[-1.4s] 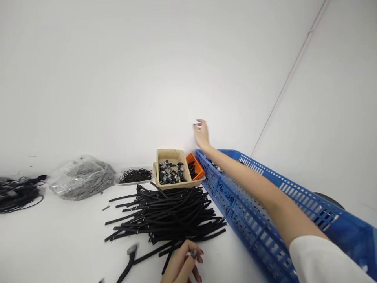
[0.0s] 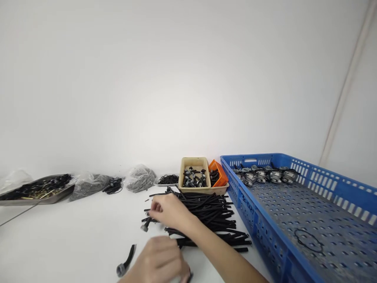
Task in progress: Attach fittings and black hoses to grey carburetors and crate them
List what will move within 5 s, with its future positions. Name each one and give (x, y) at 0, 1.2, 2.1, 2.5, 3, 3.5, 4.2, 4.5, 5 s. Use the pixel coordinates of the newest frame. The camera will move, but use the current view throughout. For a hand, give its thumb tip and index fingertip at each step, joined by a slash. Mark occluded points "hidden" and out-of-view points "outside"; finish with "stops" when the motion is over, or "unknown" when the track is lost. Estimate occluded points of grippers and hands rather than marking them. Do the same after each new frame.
metal cap fitting with curved black rubber sleeve: (147, 222) (164, 161) (168, 165) (169, 164) (168, 160) (170, 162) stops
right hand: (151, 214)/(152, 214) (176, 161)/(177, 161) (176, 160)/(179, 164) (171, 162)/(172, 155) (173, 170)/(172, 159) (173, 168)/(169, 161) (172, 165)/(173, 157) (171, 164)/(176, 164) (172, 163)/(174, 162)

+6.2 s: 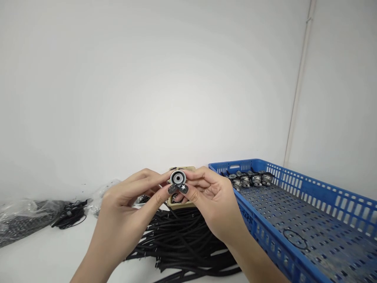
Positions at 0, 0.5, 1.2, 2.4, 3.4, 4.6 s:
metal cap fitting with curved black rubber sleeve: (178, 178) (178, 178) (178, 181) (178, 185) (191, 166) (177, 202)
grey metal carburetor: hidden hidden (40, 266) (40, 266) (40, 266) outside
left hand: (170, 186)/(178, 175) (171, 188)/(177, 177) (169, 191)/(179, 179) (165, 195)/(178, 186) (150, 226)/(151, 209) outside
right hand: (177, 186)/(179, 179) (178, 188)/(178, 180) (176, 196)/(177, 180) (173, 209)/(180, 185) (191, 176)/(187, 162) (184, 205)/(168, 196)

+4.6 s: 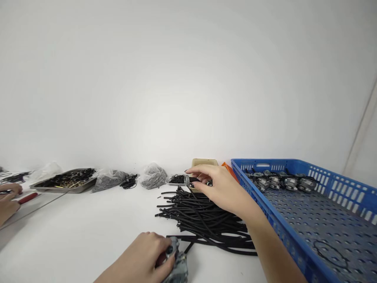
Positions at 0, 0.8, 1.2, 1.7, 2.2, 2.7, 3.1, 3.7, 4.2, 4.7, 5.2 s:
metal cap fitting with curved black rubber sleeve: (190, 180) (193, 178) (209, 167) (202, 163) (196, 160) stops
grey metal carburetor: (176, 263) (192, 211) (198, 189) (180, 180) (173, 179) (172, 180) (168, 179) (168, 180) (171, 180) (173, 178) (175, 178)
right hand: (196, 183)/(184, 175) (198, 181)/(188, 175) (211, 167)/(200, 164) (202, 163)/(201, 155) (194, 164)/(193, 157) (190, 164)/(193, 162) (193, 164)/(194, 161) (193, 166)/(195, 162) (190, 166)/(192, 160) (196, 162)/(188, 161) (193, 163)/(190, 162)

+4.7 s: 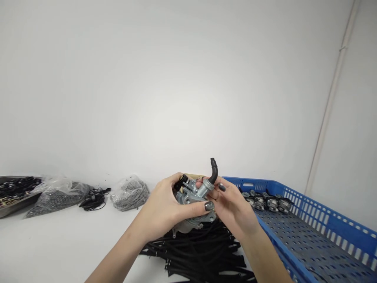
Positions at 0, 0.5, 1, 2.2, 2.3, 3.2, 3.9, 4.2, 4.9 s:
right hand: (218, 183)/(205, 181) (212, 185)/(204, 182) (208, 188)/(201, 174) (207, 189)/(202, 178) (211, 186)/(203, 180) (207, 186)/(199, 181) (207, 186)/(198, 180) (208, 187)/(199, 182) (221, 183)/(214, 161)

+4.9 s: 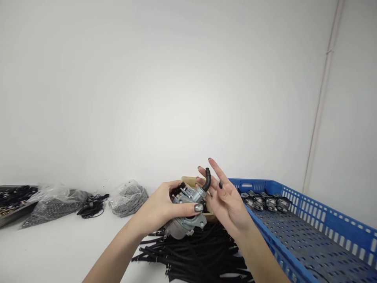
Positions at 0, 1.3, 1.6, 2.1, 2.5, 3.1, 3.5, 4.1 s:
metal cap fitting with curved black rubber sleeve: (207, 184) (211, 187) (210, 186) (213, 183) (171, 152) (113, 152) (123, 154) (126, 153)
grey metal carburetor: (186, 212) (189, 214) (193, 213) (200, 213) (171, 178) (134, 173) (139, 175) (142, 174)
black rubber hose with metal clip: hidden hidden hidden hidden hidden (192, 214) (180, 211) hidden
right hand: (216, 184)/(210, 163) (208, 188)/(207, 182) (207, 192)/(204, 178) (210, 191)/(205, 182) (198, 191)/(197, 190) (212, 185)/(214, 191) (201, 189)/(202, 191) (190, 203)/(187, 202)

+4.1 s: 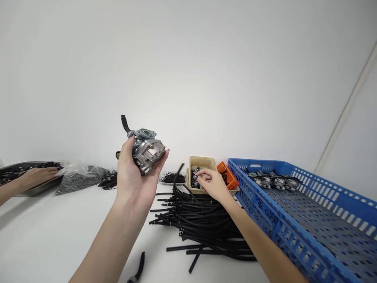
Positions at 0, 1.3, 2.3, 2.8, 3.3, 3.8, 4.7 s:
metal cap fitting with curved black rubber sleeve: (127, 128) (151, 123) (166, 125) (163, 125) (179, 128) (185, 131) (204, 143)
grey metal carburetor: (146, 151) (164, 154) (173, 160) (173, 160) (182, 164) (184, 167) (193, 180)
black rubber hose with metal clip: hidden (245, 169) (248, 207) (246, 210) (226, 152) (212, 143) (189, 151)
left hand: (137, 135)/(141, 138) (158, 137)/(163, 139) (164, 144)/(162, 141) (166, 146)/(163, 143) (173, 147)/(175, 143) (177, 147)/(180, 144) (175, 148)/(191, 151)
right hand: (197, 180)/(193, 179) (208, 166)/(206, 163) (193, 171)/(197, 178) (195, 172)/(199, 176) (203, 169)/(211, 149) (200, 169)/(216, 143) (210, 196)/(208, 140)

